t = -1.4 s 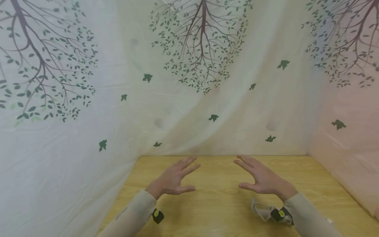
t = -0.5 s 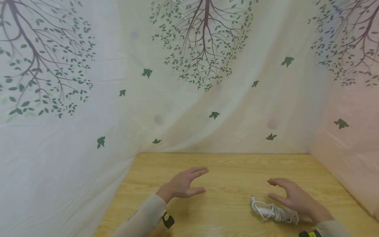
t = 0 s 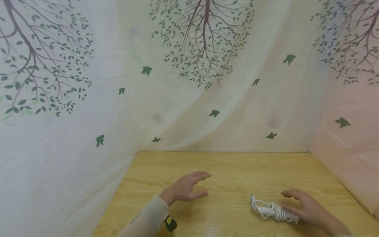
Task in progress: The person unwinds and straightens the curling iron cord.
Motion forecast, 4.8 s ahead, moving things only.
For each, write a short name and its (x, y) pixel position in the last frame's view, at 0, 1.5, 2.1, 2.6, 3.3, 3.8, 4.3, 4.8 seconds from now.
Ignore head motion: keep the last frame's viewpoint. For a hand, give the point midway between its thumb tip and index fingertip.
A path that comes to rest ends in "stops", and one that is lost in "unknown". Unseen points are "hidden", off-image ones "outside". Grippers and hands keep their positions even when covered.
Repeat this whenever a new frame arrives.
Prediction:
white curling iron with cord: (282, 213) (282, 213) (290, 216) (285, 211) (260, 191) (241, 182) (235, 182) (228, 183)
left hand: (210, 184) (217, 191) (224, 195) (223, 194) (213, 190) (206, 182) (204, 177) (200, 175)
right hand: (282, 200) (295, 217) (294, 217) (288, 211) (266, 192) (248, 183) (240, 180) (234, 180)

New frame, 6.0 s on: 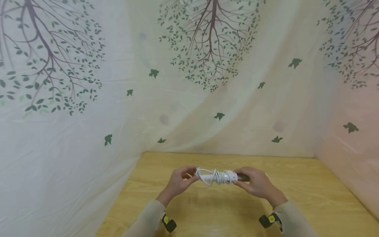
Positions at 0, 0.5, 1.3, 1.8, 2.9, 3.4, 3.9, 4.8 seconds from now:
left hand: (199, 173) (199, 173) (199, 175) (199, 176) (204, 180) (203, 180) (202, 180) (201, 178)

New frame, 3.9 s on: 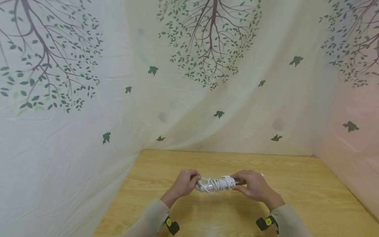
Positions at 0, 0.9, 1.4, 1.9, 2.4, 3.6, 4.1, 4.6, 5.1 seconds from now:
left hand: (202, 178) (200, 177) (201, 177) (200, 177) (200, 176) (208, 170) (213, 172) (214, 175) (210, 171)

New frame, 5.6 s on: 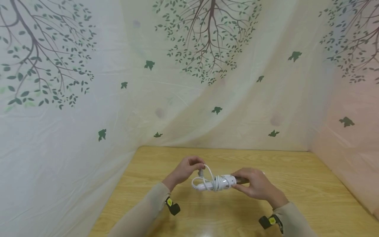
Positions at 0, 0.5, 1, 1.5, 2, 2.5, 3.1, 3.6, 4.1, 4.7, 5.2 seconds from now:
white curling iron with cord: (226, 182) (231, 181) (233, 175) (234, 167) (234, 164) (234, 164) (230, 176) (229, 181) (230, 182) (237, 173) (241, 167)
left hand: (205, 166) (200, 169) (196, 179) (195, 187) (195, 187) (193, 180) (183, 161) (182, 152) (179, 147) (177, 158) (179, 178)
right hand: (232, 182) (237, 181) (239, 176) (240, 169) (241, 166) (241, 166) (237, 176) (235, 181) (236, 182) (243, 174) (247, 168)

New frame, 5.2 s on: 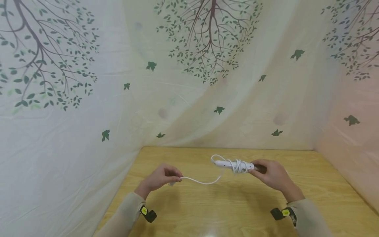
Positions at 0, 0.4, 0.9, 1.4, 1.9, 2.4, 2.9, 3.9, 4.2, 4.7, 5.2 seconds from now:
white curling iron with cord: (244, 167) (244, 165) (243, 166) (240, 167) (239, 167) (238, 167) (237, 167) (237, 171) (237, 174) stops
left hand: (181, 178) (182, 185) (182, 187) (182, 186) (188, 174) (205, 170) (217, 172) (215, 167) (211, 162) (201, 156) (194, 157)
right hand: (250, 168) (251, 167) (249, 168) (247, 169) (245, 168) (244, 168) (243, 168) (243, 172) (243, 175) stops

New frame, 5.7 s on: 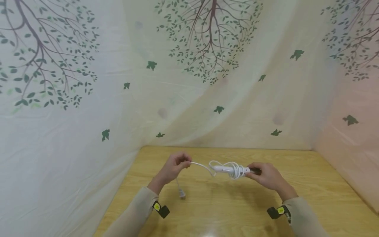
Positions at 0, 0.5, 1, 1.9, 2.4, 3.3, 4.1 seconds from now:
white curling iron with cord: (240, 171) (243, 164) (246, 158) (246, 156) (246, 162) (242, 178) (241, 184)
left hand: (192, 163) (195, 177) (199, 190) (198, 194) (194, 184) (184, 159) (177, 149)
right hand: (246, 172) (249, 166) (252, 160) (253, 159) (253, 163) (250, 177) (246, 183)

